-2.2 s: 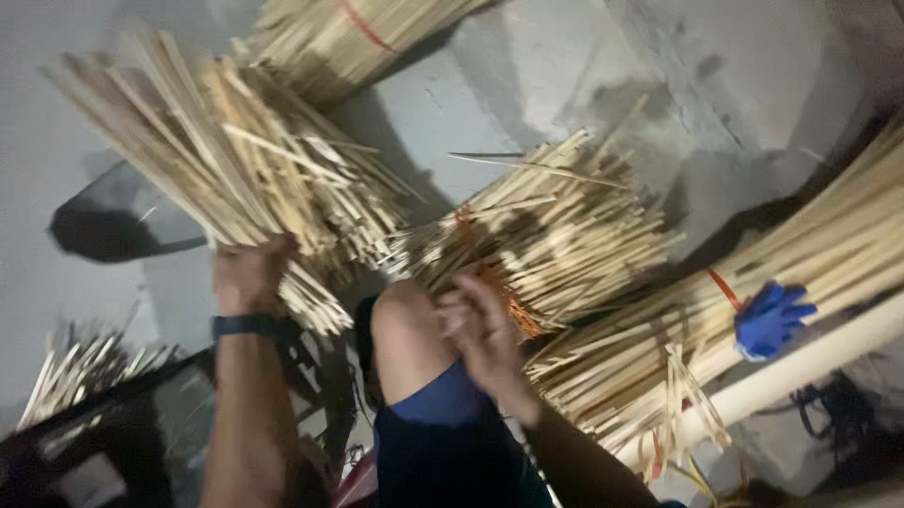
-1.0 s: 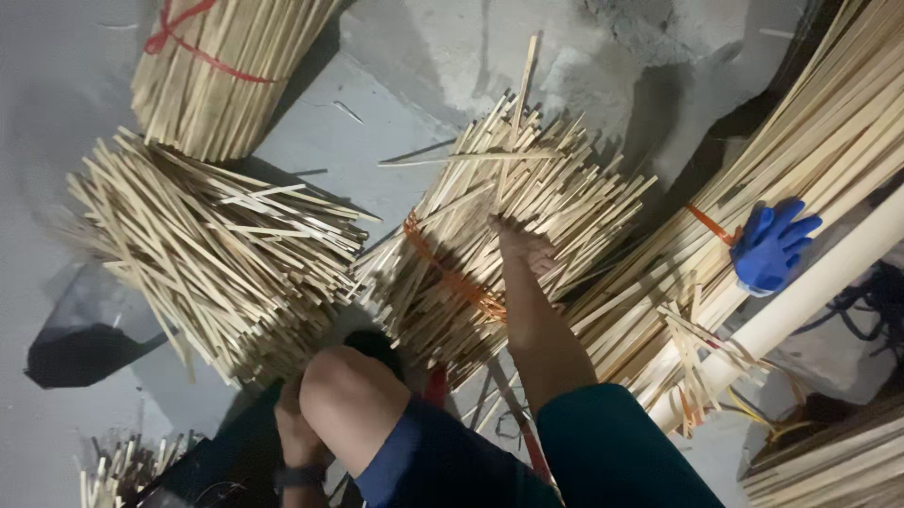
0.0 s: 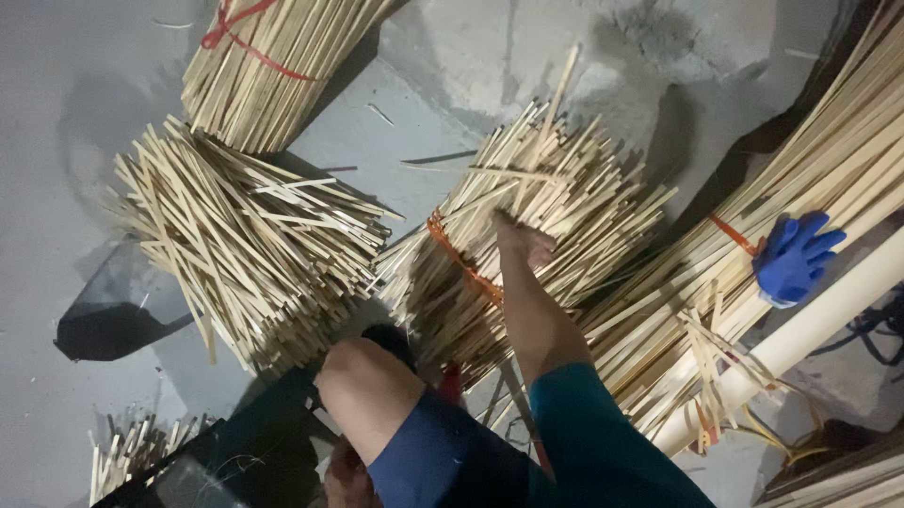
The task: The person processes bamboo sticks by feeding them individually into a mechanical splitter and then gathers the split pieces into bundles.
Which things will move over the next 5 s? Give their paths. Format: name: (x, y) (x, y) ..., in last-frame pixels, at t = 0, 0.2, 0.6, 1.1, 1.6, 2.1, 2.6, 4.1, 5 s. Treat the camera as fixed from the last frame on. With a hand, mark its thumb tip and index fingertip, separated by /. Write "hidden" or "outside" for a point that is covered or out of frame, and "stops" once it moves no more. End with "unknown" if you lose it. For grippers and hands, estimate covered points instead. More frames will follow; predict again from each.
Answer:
thick bundle of unsplit bamboo sticks: (544, 226) (547, 219) (579, 229) (619, 204) (679, 109) (107, 259) outside outside (323, 424)
left hand: (374, 428)/(365, 418) (373, 428)/(365, 417) (371, 436)/(366, 423) (400, 329)/(376, 291) (621, 277)/(552, 178) (243, 338)/outside outside outside (275, 495)/(311, 448)
right hand: (498, 207)/(551, 240) (492, 235)/(545, 243) (555, 224)/(571, 241) (571, 221)/(625, 234) (590, 221)/(606, 167) outside outside outside (277, 450)/(276, 418)

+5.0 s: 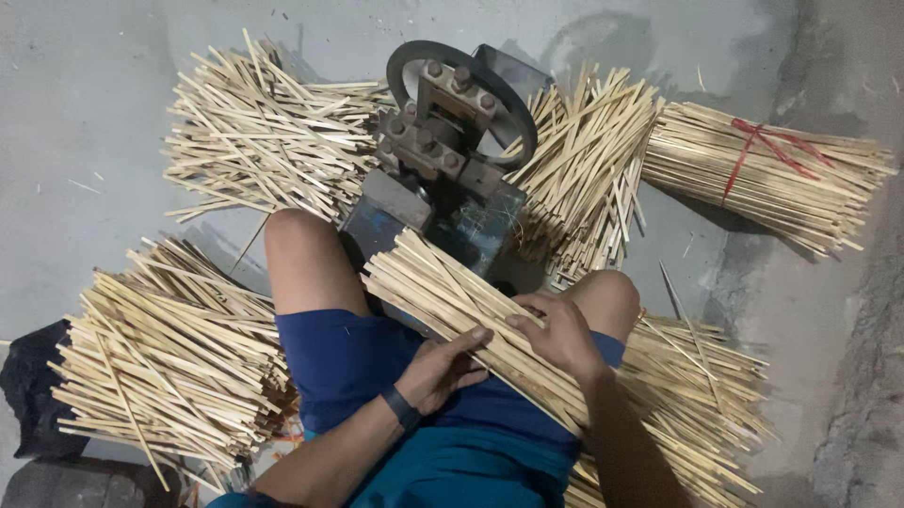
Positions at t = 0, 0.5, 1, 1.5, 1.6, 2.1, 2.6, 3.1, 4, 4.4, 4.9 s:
bunch of split bamboo strips: hidden hidden hidden hidden hidden (289, 76) (309, 75) (305, 82) (305, 81) (314, 82) (258, 85)
single bamboo stick: hidden hidden (533, 228) (336, 89) (317, 68) hidden hidden hidden hidden hidden hidden
single bamboo stick: hidden hidden hidden hidden hidden (551, 243) (489, 192) (318, 88) hidden hidden hidden
single bamboo stick: hidden hidden hidden hidden hidden hidden hidden hidden (547, 245) (479, 191) hidden
left hand: (481, 333)/(486, 334) (332, 234)/(335, 224) (333, 82)/(335, 81) (345, 77)/(362, 80) (344, 77)/(363, 78) (301, 80)/(321, 72) (332, 71)/(350, 89) (318, 81)/(347, 84) (325, 76)/(339, 91) (335, 75)/(349, 90) (264, 73)/(295, 67)
right hand: (508, 319)/(516, 303) (541, 316)/(540, 309) (588, 264)/(581, 268) (537, 282)/(537, 282) (542, 293)/(543, 296) (587, 265)/(588, 257) (564, 256)/(573, 237) (549, 301)/(554, 291) (604, 274)/(599, 275) (559, 272)/(565, 265) (590, 265)/(589, 261)

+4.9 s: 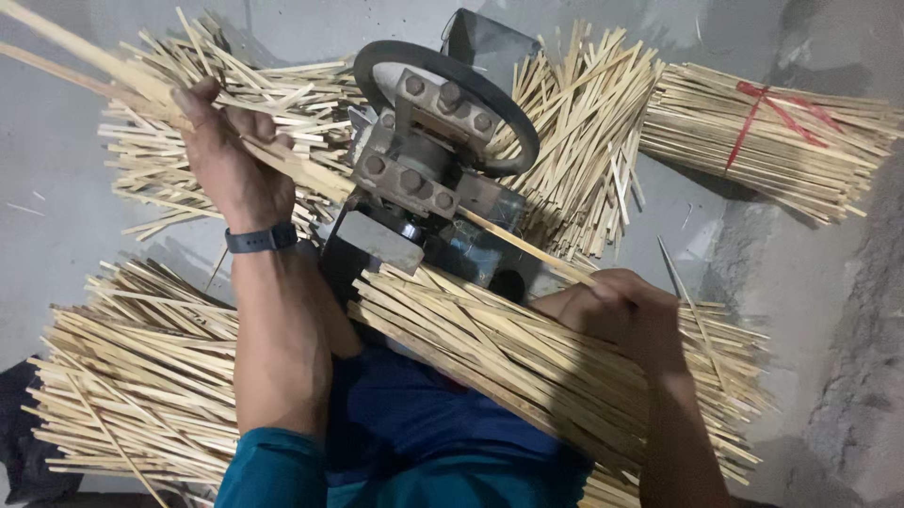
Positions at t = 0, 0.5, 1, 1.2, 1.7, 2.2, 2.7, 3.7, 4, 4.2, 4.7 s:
bunch of split bamboo strips: (177, 110) (240, 101) (197, 101) (166, 105) (240, 99) (186, 102) (245, 101) (249, 104) (189, 103) (218, 103) (243, 97)
single bamboo stick: (534, 251) (340, 142) (267, 114) hidden hidden hidden hidden hidden hidden hidden hidden
single bamboo stick: hidden hidden hidden (551, 264) (463, 213) hidden hidden hidden hidden hidden hidden
single bamboo stick: hidden hidden hidden hidden hidden (542, 255) (468, 216) hidden hidden hidden hidden
single bamboo stick: hidden hidden hidden hidden hidden hidden hidden hidden (545, 259) (545, 252) (457, 209)
left hand: (181, 97)/(224, 79) (268, 86)/(286, 96) (206, 83)/(246, 89) (184, 92)/(226, 80) (267, 86)/(289, 100) (188, 88)/(234, 86) (279, 86)/(290, 104) (278, 85)/(296, 110) (197, 91)/(242, 102) (236, 87)/(262, 103) (270, 79)/(287, 100)
right hand: (594, 284)/(592, 277) (551, 304)/(549, 297) (602, 321)/(594, 327) (641, 309)/(630, 308) (556, 301)/(557, 297) (598, 292)/(595, 288) (555, 304)/(556, 300) (562, 320)/(559, 315) (624, 293)/(622, 291) (619, 290)/(624, 286) (550, 312)/(556, 298)

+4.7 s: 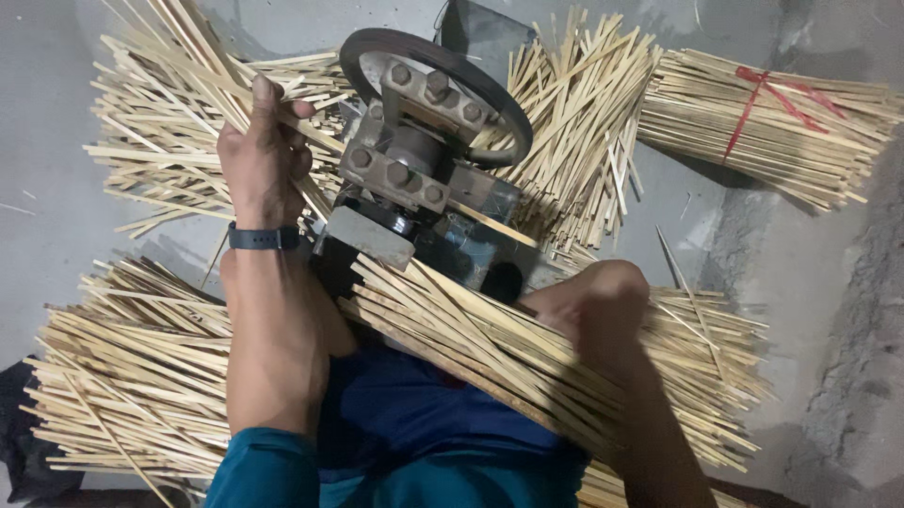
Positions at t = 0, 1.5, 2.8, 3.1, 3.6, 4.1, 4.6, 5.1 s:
bunch of split bamboo strips: (233, 96) (172, 103) (180, 103) (218, 102) (224, 102) (210, 102) (204, 104) (223, 103)
single bamboo stick: hidden hidden (544, 278) (523, 244) (201, 83) hidden hidden hidden
single bamboo stick: hidden hidden hidden hidden (531, 283) (536, 250) (239, 108) hidden
single bamboo stick: hidden hidden hidden hidden hidden hidden (547, 303) (522, 241)
left hand: (259, 77)/(278, 98) (183, 82)/(229, 89) (197, 84)/(235, 91) (263, 87)/(269, 98) (246, 86)/(271, 99) (241, 86)/(260, 103) (231, 84)/(251, 96) (280, 91)/(270, 93)
right hand: (549, 309)/(554, 294) (615, 296)/(610, 288) (634, 313)/(632, 309) (577, 278)/(575, 276) (609, 319)/(603, 317) (580, 286)/(588, 269) (622, 316)/(613, 312) (560, 269)/(561, 258)

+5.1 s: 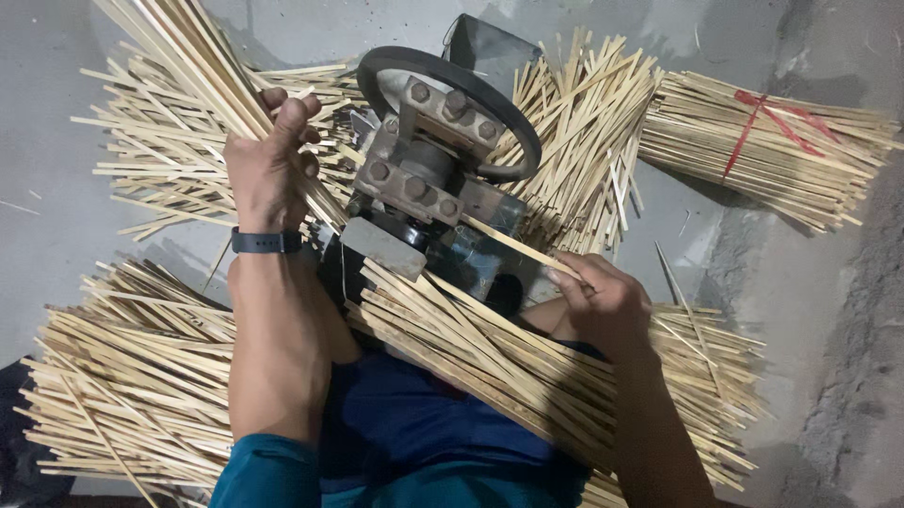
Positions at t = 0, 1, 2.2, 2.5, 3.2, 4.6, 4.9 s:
bunch of split bamboo strips: (233, 102) (182, 97) (175, 104) (202, 104) (231, 101) (185, 102) (171, 105)
single bamboo stick: hidden hidden hidden (550, 267) (216, 82) hidden hidden
single bamboo stick: hidden hidden hidden hidden hidden (552, 274) (516, 249)
left hand: (292, 93)/(280, 93) (221, 77)/(241, 91) (203, 79)/(230, 92) (247, 81)/(255, 89) (273, 85)/(273, 88) (205, 82)/(235, 87) (180, 82)/(211, 88)
right hand: (559, 278)/(560, 266) (626, 325)/(618, 312) (576, 336)/(577, 350) (637, 314)/(622, 304) (569, 333)/(572, 337) (630, 316)/(628, 309) (573, 285)/(570, 280)

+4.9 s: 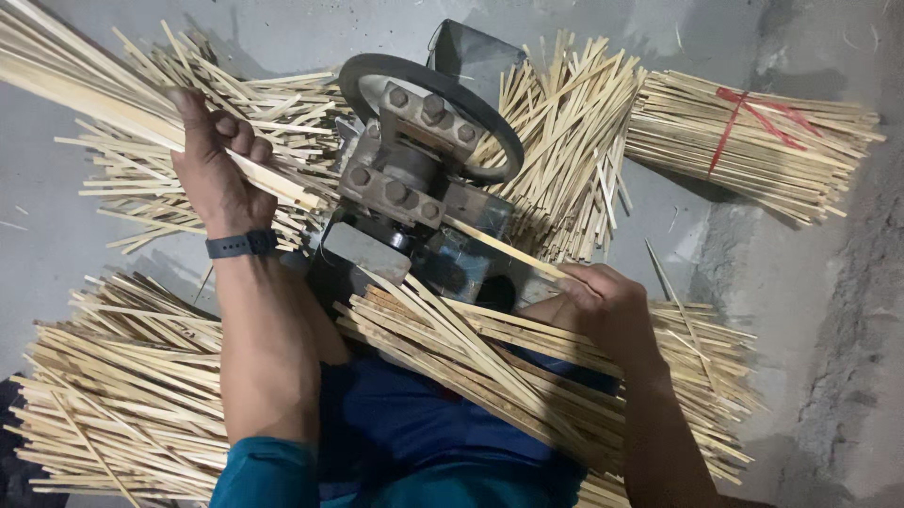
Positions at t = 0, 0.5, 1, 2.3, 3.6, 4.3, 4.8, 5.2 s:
bunch of split bamboo strips: (162, 120) (198, 108) (206, 109) (202, 113) (218, 118) (205, 111) (199, 109) (164, 117)
single bamboo stick: (508, 250) (233, 107) hidden hidden hidden hidden hidden hidden
single bamboo stick: hidden hidden hidden hidden hidden hidden (536, 311) (535, 257)
left hand: (170, 97)/(202, 102) (238, 90)/(250, 101) (259, 102)/(243, 93) (262, 107)/(248, 101) (275, 112)/(261, 105) (254, 100)/(250, 105) (249, 102)/(248, 103) (189, 100)/(211, 110)
right hand: (566, 284)/(563, 279) (583, 329)/(577, 325) (558, 280)/(555, 270) (573, 286)/(578, 290) (553, 313)/(561, 316) (558, 288)/(562, 271) (596, 329)/(602, 328) (605, 295)/(601, 289)

